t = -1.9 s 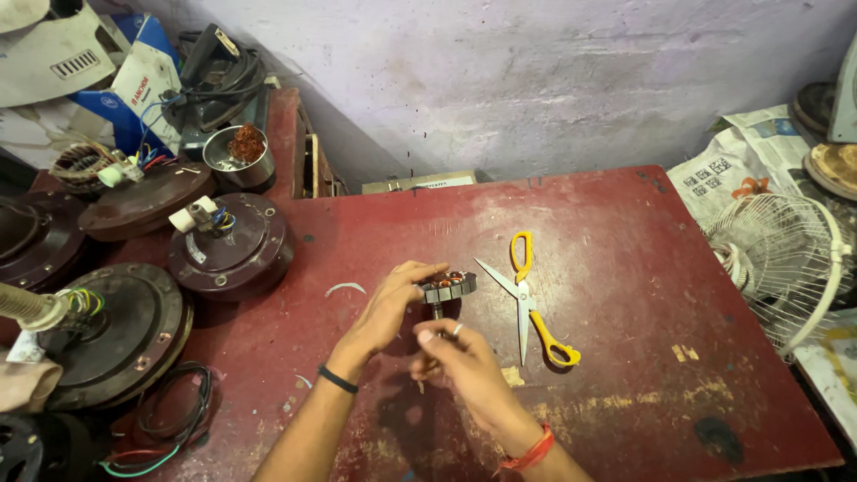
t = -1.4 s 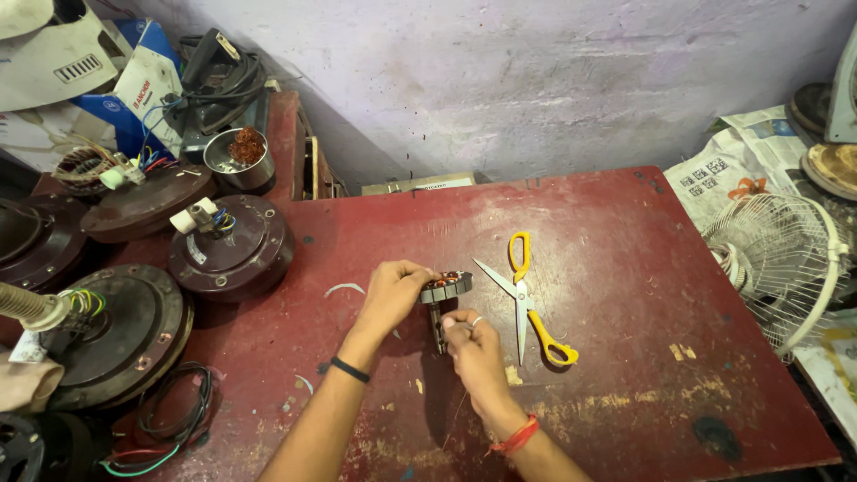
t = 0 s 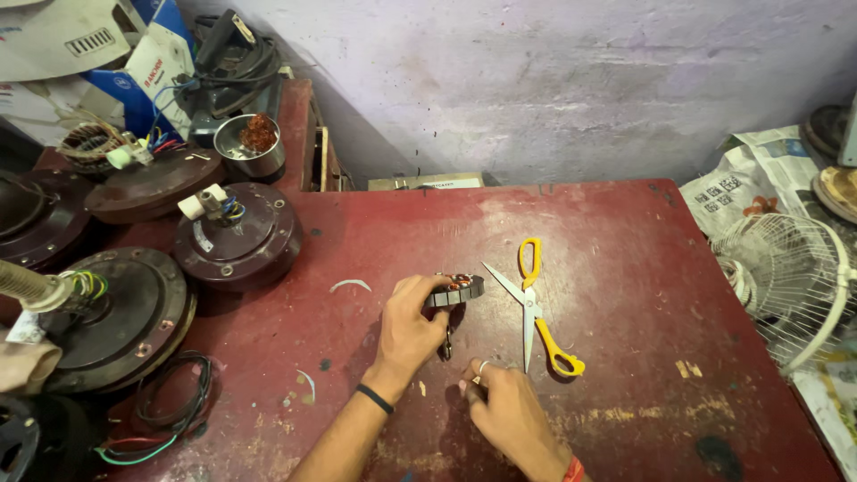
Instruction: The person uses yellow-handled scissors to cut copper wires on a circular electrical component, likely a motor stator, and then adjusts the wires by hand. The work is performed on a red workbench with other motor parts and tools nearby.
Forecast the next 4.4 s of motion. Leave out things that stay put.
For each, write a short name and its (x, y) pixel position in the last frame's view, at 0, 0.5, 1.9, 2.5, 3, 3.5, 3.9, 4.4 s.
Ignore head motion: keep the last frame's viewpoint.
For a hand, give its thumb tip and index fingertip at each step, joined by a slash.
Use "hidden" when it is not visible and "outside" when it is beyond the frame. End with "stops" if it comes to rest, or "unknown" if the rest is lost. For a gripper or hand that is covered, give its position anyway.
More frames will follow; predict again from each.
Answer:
left hand: (441, 306)/(447, 280) (457, 303)/(457, 275) (454, 309)/(457, 289) (442, 309)/(451, 289) (471, 307)/(455, 288) (455, 312)/(454, 285) (455, 311)/(455, 285) (462, 307)/(451, 271)
right hand: (468, 386)/(470, 384) (470, 328)/(470, 312) (459, 454)/(465, 456) (462, 315)/(465, 336) (458, 317)/(455, 325) (472, 322)/(471, 321) (464, 292)/(465, 281) (460, 276)/(478, 280)

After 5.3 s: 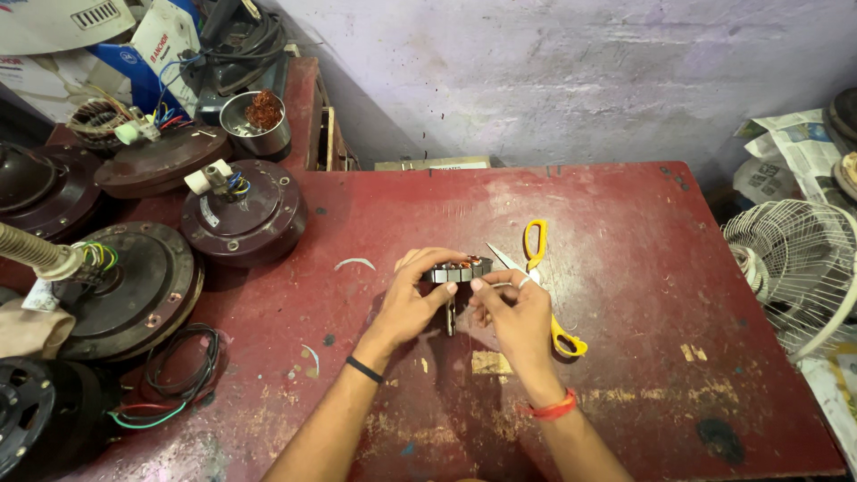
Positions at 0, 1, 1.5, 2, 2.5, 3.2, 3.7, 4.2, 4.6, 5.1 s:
motor stator with copper windings and shaft: (458, 272) (453, 274) (453, 274) (451, 274) (451, 274) (454, 274) (444, 239) (453, 241) stops
yellow-handled scissors: (534, 280) (534, 280) (534, 280) (534, 280) (534, 280) (534, 280) (530, 284) (516, 287) (560, 220) (508, 214)
left hand: (454, 288)/(460, 261) (443, 289)/(441, 266) (445, 292)/(448, 265) (431, 294)/(442, 266) (431, 293)/(439, 265) (432, 290)/(450, 262) (436, 242)/(438, 225) (446, 244)/(447, 230) stops
right hand: (477, 284)/(481, 283) (462, 317)/(459, 313) (477, 361)/(465, 352) (453, 298)/(451, 296) (448, 288)/(446, 295) (453, 290)/(459, 302) (516, 304)/(542, 280) (507, 306)/(525, 291) (536, 235)/(540, 235) (483, 221)/(494, 216)

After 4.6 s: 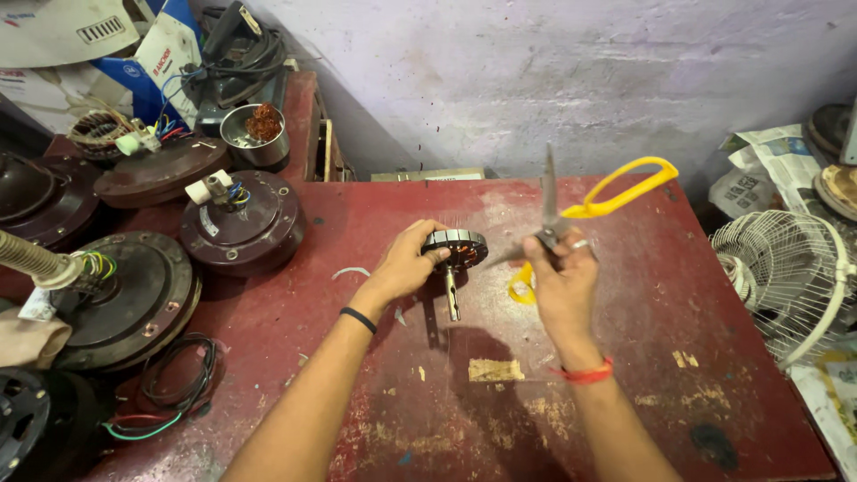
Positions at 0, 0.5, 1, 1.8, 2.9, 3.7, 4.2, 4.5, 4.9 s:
motor stator with copper windings and shaft: (454, 249) (451, 250) (451, 251) (450, 255) (451, 275) stops
yellow-handled scissors: (552, 228) (502, 222) (492, 221) (474, 290) (535, 293) stops
left hand: (446, 252)/(446, 235) (445, 253)/(446, 237) (447, 254)/(446, 238) (444, 261)/(449, 242) (442, 287)/(450, 262) (443, 298)/(445, 271) (428, 303)/(444, 267) (433, 269)/(441, 268) (434, 269)/(437, 260)
right hand: (530, 242)/(533, 242) (479, 228)/(489, 224) (471, 230)/(480, 222) (472, 288)/(469, 274) (459, 296)/(462, 288) (456, 324)/(458, 324) (451, 338)/(451, 335) (451, 299)/(444, 302) (449, 294)/(443, 304)

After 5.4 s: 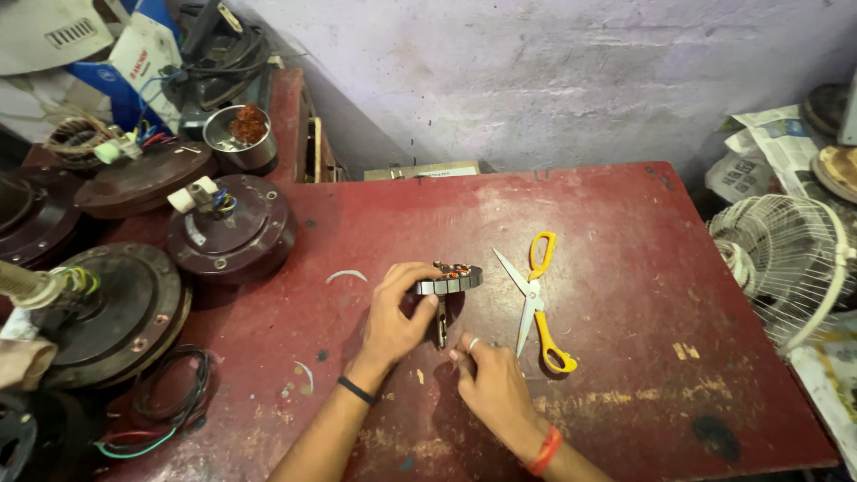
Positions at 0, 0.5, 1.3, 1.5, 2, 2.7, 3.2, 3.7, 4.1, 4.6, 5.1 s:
yellow-handled scissors: (533, 292) (530, 291) (521, 226) (473, 227) (466, 213) (541, 267) (554, 287) stops
left hand: (431, 300)/(434, 275) (436, 293)/(437, 272) (443, 310)/(431, 288) (448, 312)/(431, 291) (448, 310)/(438, 288) (453, 309)/(446, 286) (446, 305)/(438, 284) (447, 308)/(439, 287) (440, 310)/(437, 286) (442, 309)/(441, 286) (453, 309)/(448, 287)
right hand: (457, 349)/(459, 351) (511, 323)/(546, 290) (497, 244)/(510, 228) (454, 252)/(466, 230) (448, 237)/(454, 215) (526, 266)/(535, 273) (543, 285)/(558, 277) (467, 314)/(458, 326) (452, 333)/(455, 356) (445, 386)/(460, 400) (419, 445)/(433, 450)

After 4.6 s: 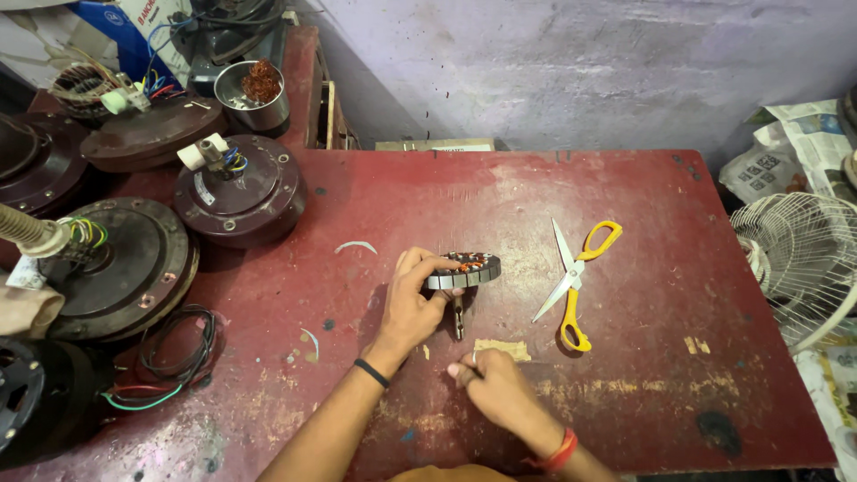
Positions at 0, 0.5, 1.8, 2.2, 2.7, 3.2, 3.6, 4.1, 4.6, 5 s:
left hand: (455, 290)/(456, 267) (467, 290)/(464, 268) (465, 296)/(463, 263) (464, 296)/(469, 268) (465, 301)/(467, 266) (458, 299)/(466, 266) (456, 292)/(462, 267) (463, 292)/(462, 269) (463, 293)/(462, 269) (471, 299)/(462, 271)
right hand: (451, 367)/(465, 382) (427, 425)/(440, 431) (475, 261)/(479, 253) (483, 267)/(483, 256) (477, 307)/(485, 296) (478, 328)/(475, 324) (478, 372)/(474, 364) (472, 311)/(472, 301) (467, 303)/(462, 298) (469, 356)/(471, 355)

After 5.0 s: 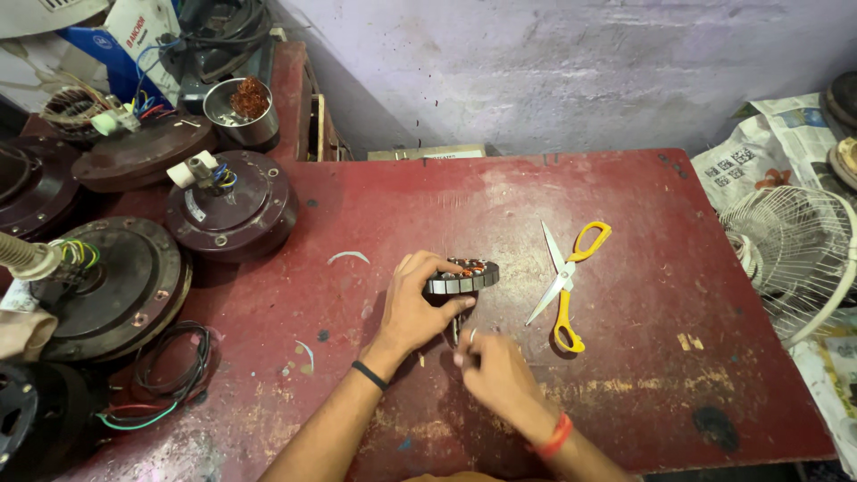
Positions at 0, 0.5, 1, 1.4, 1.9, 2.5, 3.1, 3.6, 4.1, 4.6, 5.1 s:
left hand: (465, 301)/(455, 273) (446, 302)/(456, 271) (446, 291)/(455, 272) (438, 310)/(457, 277) (433, 294)/(455, 256) (436, 292)/(459, 281) (441, 286)/(457, 267) (442, 257)/(461, 266) (452, 288)/(457, 263) (458, 293)/(468, 267) (474, 312)/(450, 266)
right hand: (466, 358)/(467, 357) (459, 324)/(457, 333) (460, 272)/(460, 269) (470, 261)/(467, 266) (490, 284)/(491, 280) (472, 273)/(470, 269) (479, 298)/(480, 288) (484, 306)/(483, 310) (480, 345)/(477, 342) (471, 344)/(474, 347) (488, 311)/(497, 294)

